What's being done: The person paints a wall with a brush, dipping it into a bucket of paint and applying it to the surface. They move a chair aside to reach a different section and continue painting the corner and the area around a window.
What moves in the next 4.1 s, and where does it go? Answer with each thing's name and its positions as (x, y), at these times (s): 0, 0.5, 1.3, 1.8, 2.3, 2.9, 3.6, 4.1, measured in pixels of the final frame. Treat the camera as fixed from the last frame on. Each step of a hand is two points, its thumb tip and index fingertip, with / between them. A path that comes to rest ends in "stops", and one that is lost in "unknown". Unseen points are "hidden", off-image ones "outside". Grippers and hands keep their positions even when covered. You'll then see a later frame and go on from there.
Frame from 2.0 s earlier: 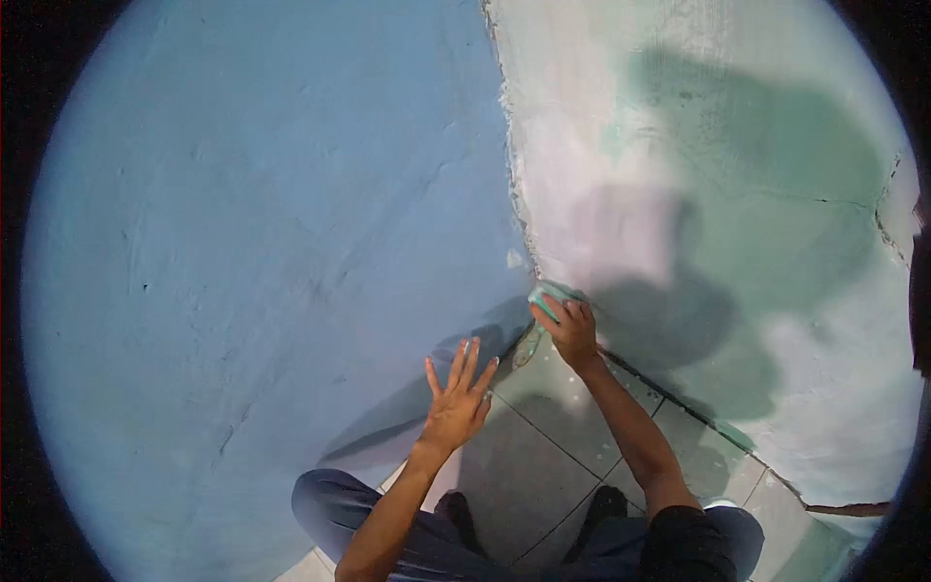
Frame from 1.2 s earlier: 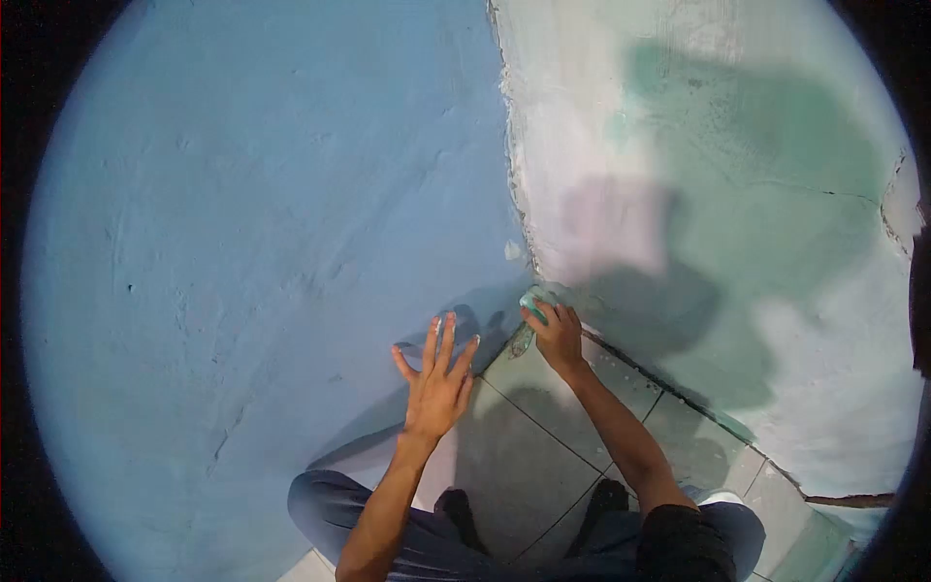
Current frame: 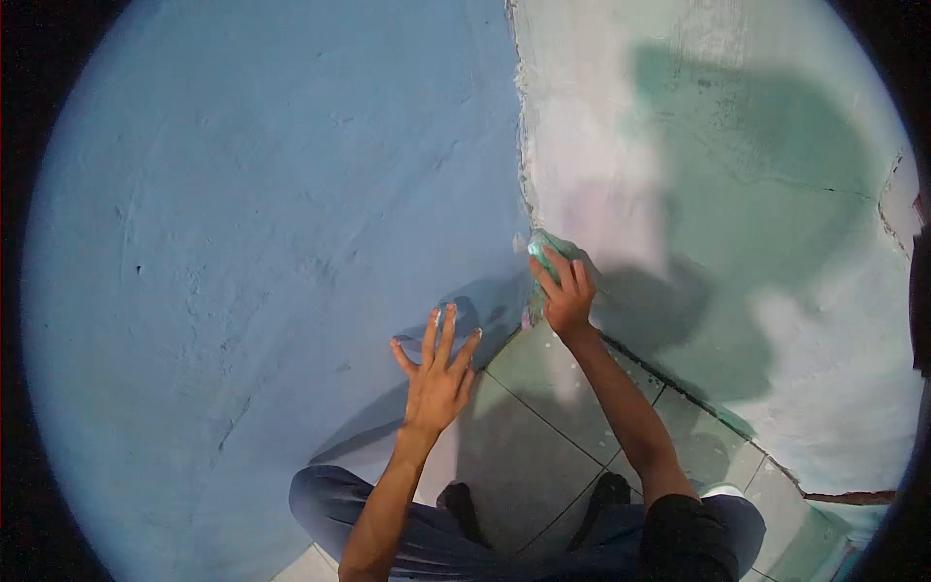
paint brush with green-stained handle: (540, 269) (539, 256) (552, 237) (555, 344) (547, 327) (538, 327) (543, 321) (543, 329)
right hand: (550, 275)/(533, 256) (547, 267)/(530, 246) (557, 252)/(536, 227) (565, 341)/(542, 328) (557, 331)/(538, 314) (550, 331)/(529, 317) (542, 332)/(525, 320) (547, 333)/(535, 319)

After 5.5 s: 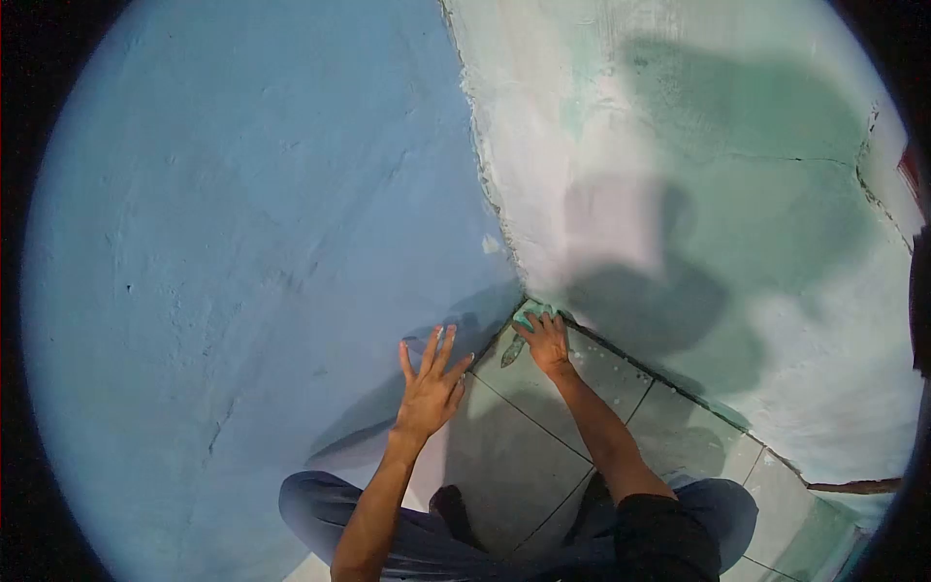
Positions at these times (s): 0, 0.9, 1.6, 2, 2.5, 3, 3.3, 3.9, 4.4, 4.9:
paint brush with green-stained handle: (525, 329) (517, 273) (489, 287) (453, 82) hidden hidden hidden hidden hidden hidden
left hand: (459, 379)/(468, 356) (454, 350)/(463, 322) (422, 374)/(432, 345) (405, 330)/(419, 293) (225, 16)/outside unknown
right hand: (533, 333)/(514, 317) (530, 280)/(508, 260) (515, 282)/(476, 259) (504, 79)/(416, 28) unknown

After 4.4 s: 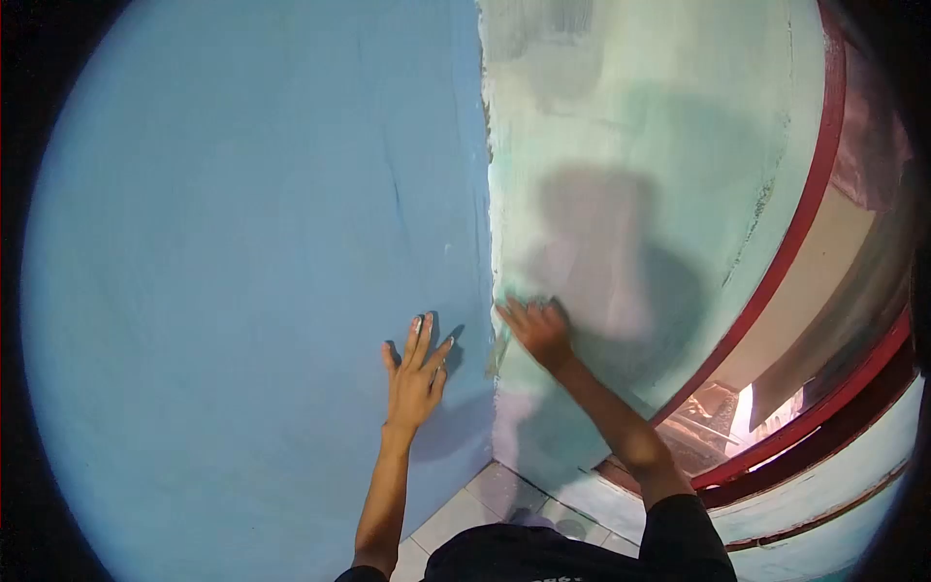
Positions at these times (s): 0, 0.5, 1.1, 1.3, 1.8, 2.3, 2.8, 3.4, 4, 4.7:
paint brush with green-stained handle: (506, 333) (506, 325) (506, 364) (499, 387) (501, 384) (499, 362) (494, 321) (519, 356) (520, 367) (510, 376)
left hand: (439, 365)/(448, 339) (442, 382)/(450, 359) (437, 403)/(446, 382) (437, 400)/(446, 380) (420, 382)/(440, 353) (443, 389)/(447, 360) (449, 340)/(453, 312) (451, 353)/(455, 329) (461, 350)/(467, 329) (458, 349)/(465, 328)
right hand: (522, 316)/(501, 300) (529, 314)/(505, 301) (524, 353)/(502, 340) (515, 386)/(496, 372) (515, 382)/(498, 371) (517, 353)/(495, 337) (518, 306)/(498, 284) (543, 349)/(518, 332) (542, 355)/(523, 336) (535, 372)/(509, 356)

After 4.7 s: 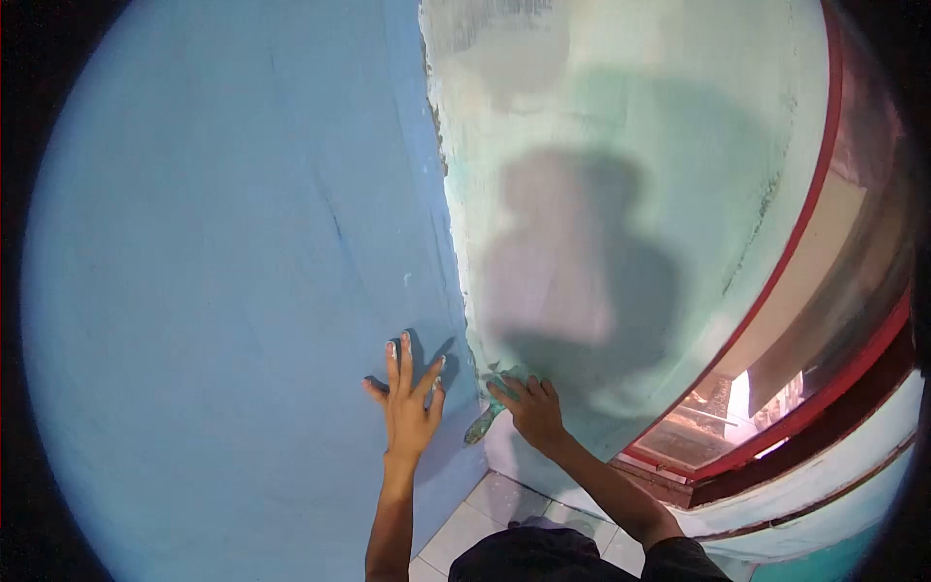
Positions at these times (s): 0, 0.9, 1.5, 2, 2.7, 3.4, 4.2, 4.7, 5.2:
paint brush with green-stained handle: (495, 403) (503, 333) (493, 348) (501, 398) (531, 345) (503, 407) (473, 234) (444, 206) (463, 153)
left hand: (434, 385)/(439, 361) (441, 364)/(443, 342) (442, 367)/(445, 343) (440, 374)/(443, 350) (439, 395)/(443, 371) (419, 437)/(424, 414) (417, 311)/(426, 286) (402, 282)/(407, 253) (399, 286)/(404, 255)
right hand: (520, 395)/(491, 382) (529, 322)/(498, 304) (518, 343)/(489, 325) (526, 393)/(499, 382) (563, 343)/(539, 324) (519, 404)/(502, 390) (463, 218)/(464, 213) (438, 193)/(439, 183) (443, 138)/(455, 122)

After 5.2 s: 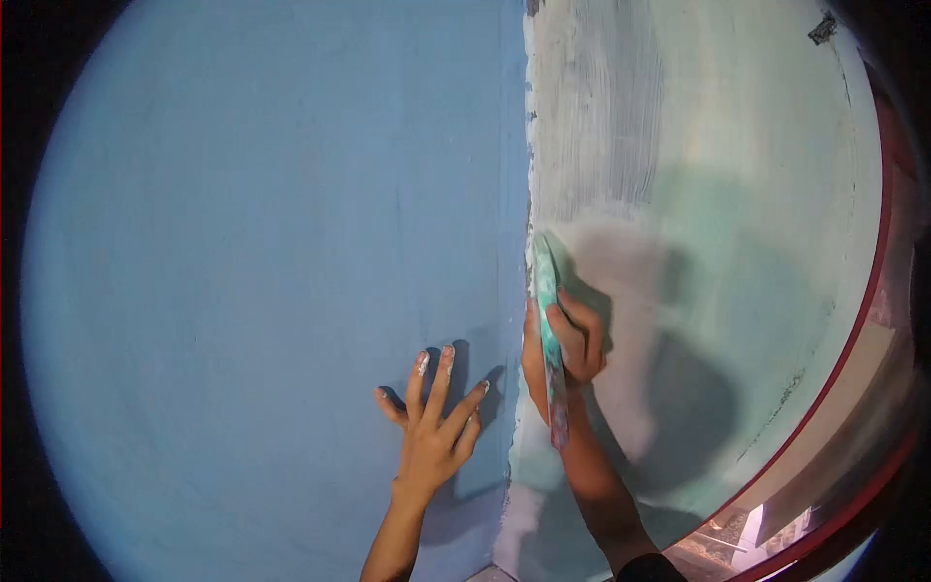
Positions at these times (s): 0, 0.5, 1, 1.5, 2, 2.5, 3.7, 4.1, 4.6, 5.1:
paint brush with green-stained handle: (548, 327) (546, 405) (530, 416) (536, 557) outside hidden hidden hidden outside outside
left hand: (470, 410)/(480, 387) (468, 419)/(480, 396) (465, 430)/(478, 407) (479, 562)/(492, 546) outside outside outside outside outside outside
right hand: (534, 306)/(547, 303) (533, 395)/(546, 382) (524, 412)/(532, 405) (534, 562)/(538, 548) outside unknown

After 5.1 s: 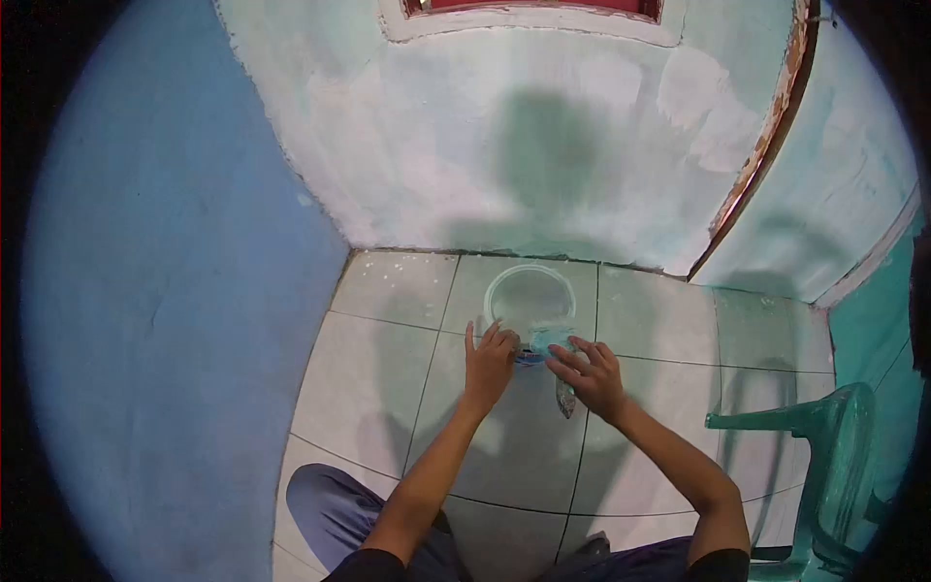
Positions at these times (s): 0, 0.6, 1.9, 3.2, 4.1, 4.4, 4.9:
paint brush with green-stained handle: (556, 361) (517, 421) (486, 420) (515, 446) (512, 444) (510, 446) (510, 453)
small round paint bucket: (529, 307) (495, 395) (493, 405) stops
left hand: (512, 349)/(515, 337) (480, 455)/(486, 434) (471, 443)/(458, 406) (477, 462)/(448, 398) (473, 450)/(449, 398) stops
right hand: (563, 368)/(551, 357) (534, 425)/(509, 424) (501, 424)/(484, 415) (526, 453)/(501, 450) (528, 453)/(502, 448) (521, 449)/(496, 440) (524, 456)/(493, 449)

